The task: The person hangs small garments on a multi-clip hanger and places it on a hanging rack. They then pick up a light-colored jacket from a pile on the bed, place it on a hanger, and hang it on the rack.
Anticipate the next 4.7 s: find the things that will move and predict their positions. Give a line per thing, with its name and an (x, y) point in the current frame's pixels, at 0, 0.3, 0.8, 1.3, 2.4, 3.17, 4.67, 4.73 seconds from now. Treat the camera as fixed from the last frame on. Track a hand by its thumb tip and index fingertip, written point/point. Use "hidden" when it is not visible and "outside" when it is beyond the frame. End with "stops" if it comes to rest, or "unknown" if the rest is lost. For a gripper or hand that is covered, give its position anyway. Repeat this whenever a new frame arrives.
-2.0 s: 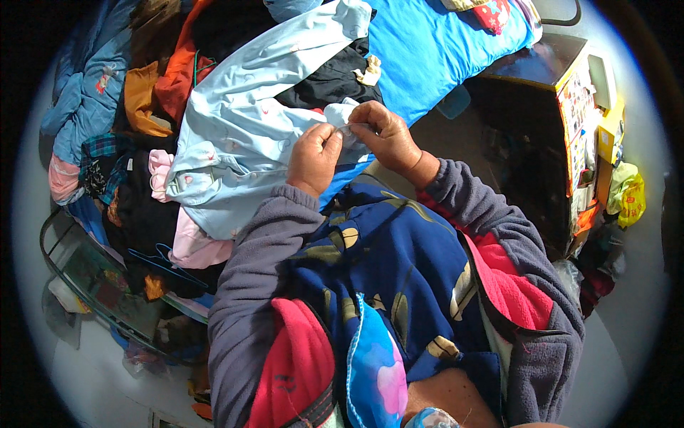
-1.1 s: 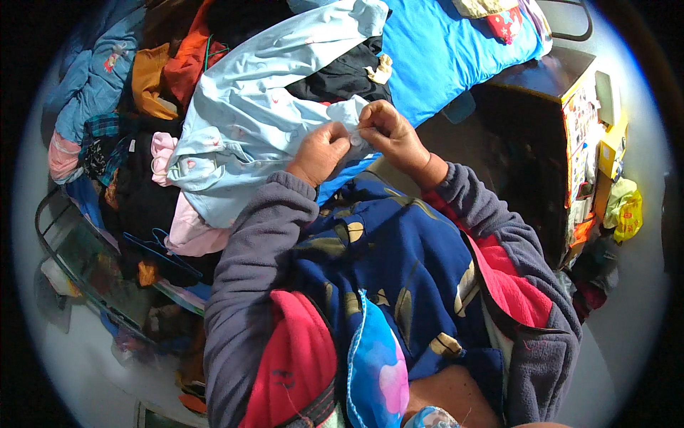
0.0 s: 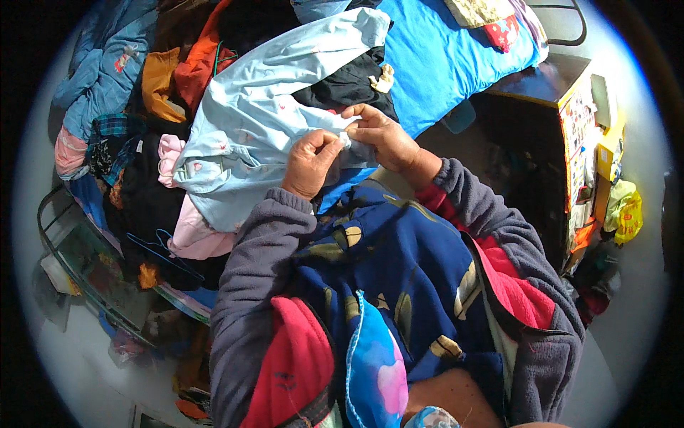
light blue patterned jacket: (260, 126) (262, 127) (272, 136) (272, 130) (583, 282) (548, 274) (473, 366) (473, 365)
pale green clothes hanger: hidden hidden (205, 172) (202, 166) (630, 333) (592, 337) (487, 388) (488, 387)
left hand: (340, 143)/(339, 148) (342, 170)/(338, 166) (224, 212)/(212, 216) (208, 208)/(209, 207) unknown
right hand: (348, 131)/(343, 116) (367, 151)/(354, 146) (342, 140)/(333, 134) (332, 159)/(324, 151) unknown

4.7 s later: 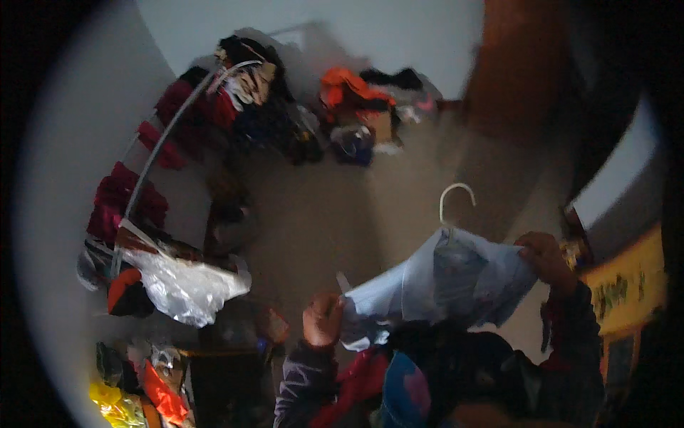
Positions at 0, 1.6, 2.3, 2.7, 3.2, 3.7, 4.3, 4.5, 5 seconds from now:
light blue patterned jacket: (438, 284) (240, 121) (232, 102) (239, 107) (244, 106) (244, 106) (244, 106) hidden hidden
pale green clothes hanger: (445, 219) (214, 99) (216, 77) (221, 77) hidden hidden hidden hidden hidden
left hand: (336, 298)/(335, 298) (198, 145)/(199, 151) (190, 114)/(191, 116) (202, 116)/(198, 118) (305, 233)/(304, 236) (390, 231)/(389, 239) (456, 310)/(456, 313) (449, 320)/(450, 321) (452, 373)/(452, 369)
right hand: (521, 245)/(518, 241) (243, 81)/(244, 83) (246, 71)/(247, 72) (254, 75)/(255, 74) (278, 114)/(272, 115) (315, 163)/(314, 171) (385, 288)/(387, 297) (383, 333)/(385, 340) outside

